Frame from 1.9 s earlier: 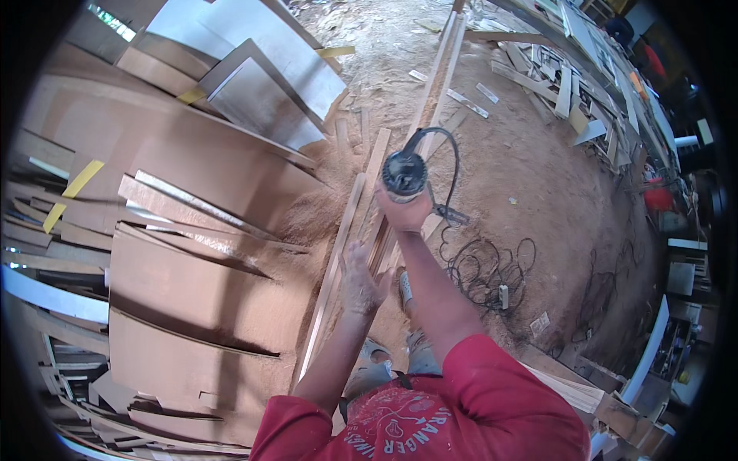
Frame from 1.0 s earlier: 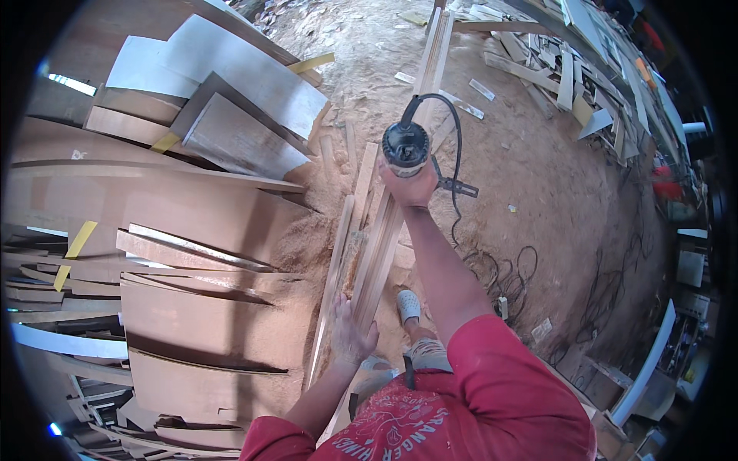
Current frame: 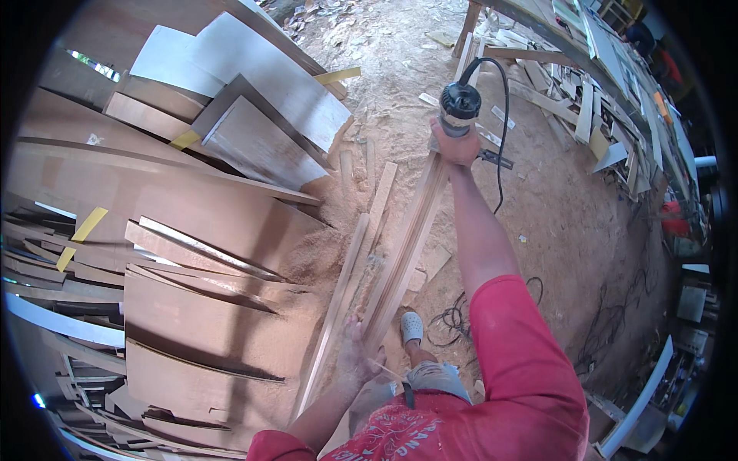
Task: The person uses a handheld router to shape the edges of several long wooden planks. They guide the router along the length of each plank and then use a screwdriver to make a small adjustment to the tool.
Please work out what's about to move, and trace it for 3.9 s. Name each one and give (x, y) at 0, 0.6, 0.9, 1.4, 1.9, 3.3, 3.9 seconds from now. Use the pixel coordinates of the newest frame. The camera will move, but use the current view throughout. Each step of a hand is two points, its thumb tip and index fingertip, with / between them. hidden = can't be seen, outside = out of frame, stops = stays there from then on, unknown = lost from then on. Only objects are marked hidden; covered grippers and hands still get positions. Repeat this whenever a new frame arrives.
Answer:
corded handheld trim router with edge guide: (458, 114) (409, 236) (434, 180) (465, 117) (468, 91) (450, 126) (434, 170)
right hand: (428, 122)/(451, 114) (384, 240)/(410, 219) (406, 186)/(428, 173) (435, 123)/(452, 117) (442, 97)/(460, 91) (424, 132)/(447, 121) (409, 172)/(432, 159)

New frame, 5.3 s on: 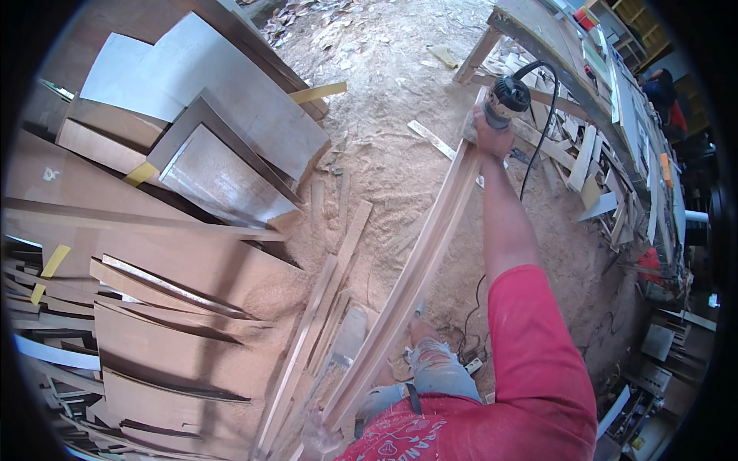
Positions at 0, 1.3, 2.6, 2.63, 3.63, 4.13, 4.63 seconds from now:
corded handheld trim router with edge guide: (503, 106) (442, 245) (495, 98) (495, 102) (428, 241) (493, 107) (506, 87)
right hand: (473, 107)/(488, 108) (407, 241)/(438, 223) (467, 100)/(478, 103) (466, 105)/(477, 107) (399, 241)/(431, 226) (462, 113)/(478, 112) (476, 88)/(488, 91)

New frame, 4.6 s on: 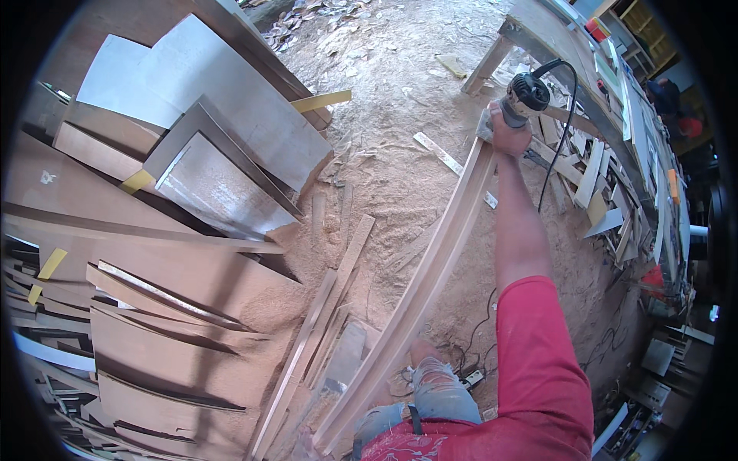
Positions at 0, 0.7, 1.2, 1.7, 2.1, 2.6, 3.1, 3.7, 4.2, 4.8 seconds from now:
corded handheld trim router with edge guide: (520, 103) (524, 91) (525, 84) (520, 93) (492, 156) (488, 164) (514, 85) (496, 136) (420, 277) (428, 269)
left hand: (327, 433)/(305, 418) (324, 427)/(300, 413) (325, 422)/(301, 407) (322, 420)/(299, 405) (319, 419)/(297, 404) (319, 423)/(297, 407) (320, 428)/(299, 413) (322, 435)/(301, 419) (319, 442)/(302, 426) (320, 443)/(303, 424)
right hand: (489, 103)/(501, 106) (494, 91)/(510, 93) (497, 83)/(512, 87) (491, 95)/(502, 96) (462, 160)/(476, 154) (456, 167)/(474, 157) (485, 88)/(498, 89) (466, 141)/(481, 140) (391, 280)/(427, 262) (390, 282)/(425, 266)

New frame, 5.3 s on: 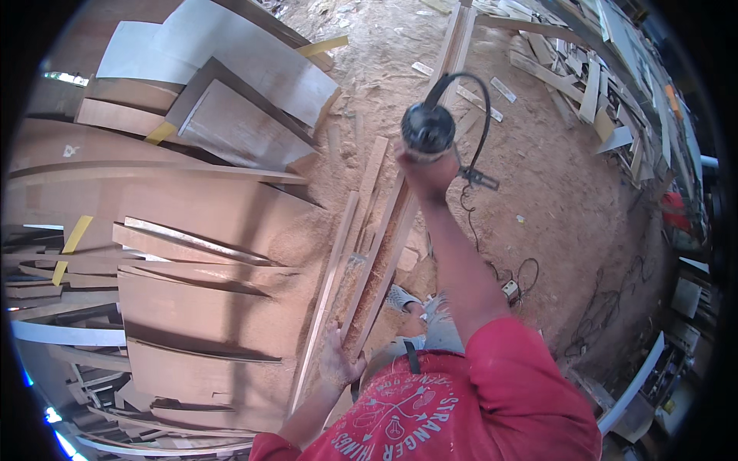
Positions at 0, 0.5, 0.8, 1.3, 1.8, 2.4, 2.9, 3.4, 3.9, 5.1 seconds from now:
corded handheld trim router with edge guide: (428, 135) (384, 226) (399, 186) (440, 93) (471, 106) (475, 259) (447, 356) (506, 341) (539, 389) (502, 457)
left hand: (360, 353)/(337, 329) (358, 351)/(333, 325) (357, 350)/(334, 327) (360, 351)/(338, 326) (366, 353)/(338, 325) (390, 336)/(364, 297) (450, 403)/(458, 346) (388, 344)/(382, 330) (374, 343)/(364, 331) unknown
right hand: (399, 143)/(423, 129) (367, 222)/(399, 204) (372, 194)/(406, 178) (407, 106)/(433, 109) (437, 123)/(449, 119) (434, 266)/(461, 233) (421, 346)/(446, 314) (476, 354)/(515, 323) (515, 392)/(551, 376) (478, 448)/(510, 443)

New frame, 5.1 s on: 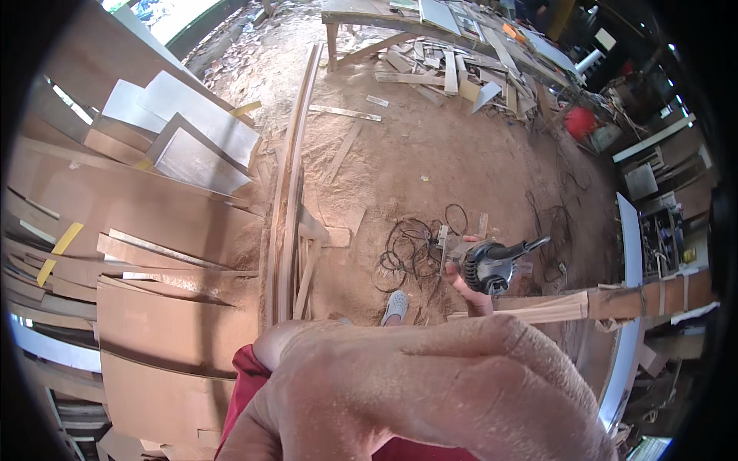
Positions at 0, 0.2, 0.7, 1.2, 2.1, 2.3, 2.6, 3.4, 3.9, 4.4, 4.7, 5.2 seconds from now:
corded handheld trim router with edge guide: (482, 266) (470, 292) (447, 327) (417, 317) (389, 296) (388, 298) (388, 300) (375, 277) (394, 278) (408, 283) stops
left hand: outside outside (401, 328)/(414, 337) (410, 304)/(426, 301) (400, 323)/(386, 279) (396, 326)/(385, 282) (393, 328)/(381, 286) (380, 282)/(368, 250) (401, 288)/(383, 254) (417, 289)/(398, 256) (422, 302)/(418, 265) (424, 298)/(415, 267)
right hand: (443, 267)/(469, 240) (431, 287)/(468, 258) (448, 310)/(463, 282) (422, 311)/(437, 276) (442, 254)/(449, 253) (437, 262)/(446, 267) (436, 265)/(438, 270) (421, 298)/(423, 303) (382, 332)/(388, 294) (403, 335)/(396, 305) (413, 343)/(397, 310) (409, 344)/(400, 308)

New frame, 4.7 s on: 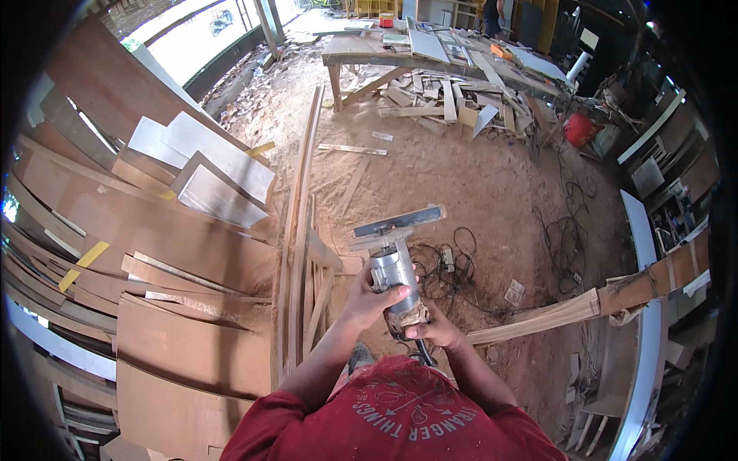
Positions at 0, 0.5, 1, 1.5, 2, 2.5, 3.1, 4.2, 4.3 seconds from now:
corded handheld trim router with edge guide: (397, 284) (396, 281) (399, 281) (405, 282) (405, 287) (407, 290) (387, 269) (443, 320) (440, 323)
left hand: (407, 289)/(403, 260) (407, 285)/(400, 261) (410, 291)/(407, 260) (411, 297)/(398, 257) (414, 306)/(397, 258) (415, 308)/(395, 259) (406, 283)/(374, 251) (448, 344)/(430, 310) (454, 344)/(436, 307)
right hand: (405, 334)/(391, 307) (401, 333)/(393, 304) (411, 334)/(392, 301) (426, 331)/(396, 309) (430, 336)/(397, 310) (432, 336)/(396, 309) (434, 331)/(439, 307) (428, 307)/(418, 295) (430, 306)/(416, 298)

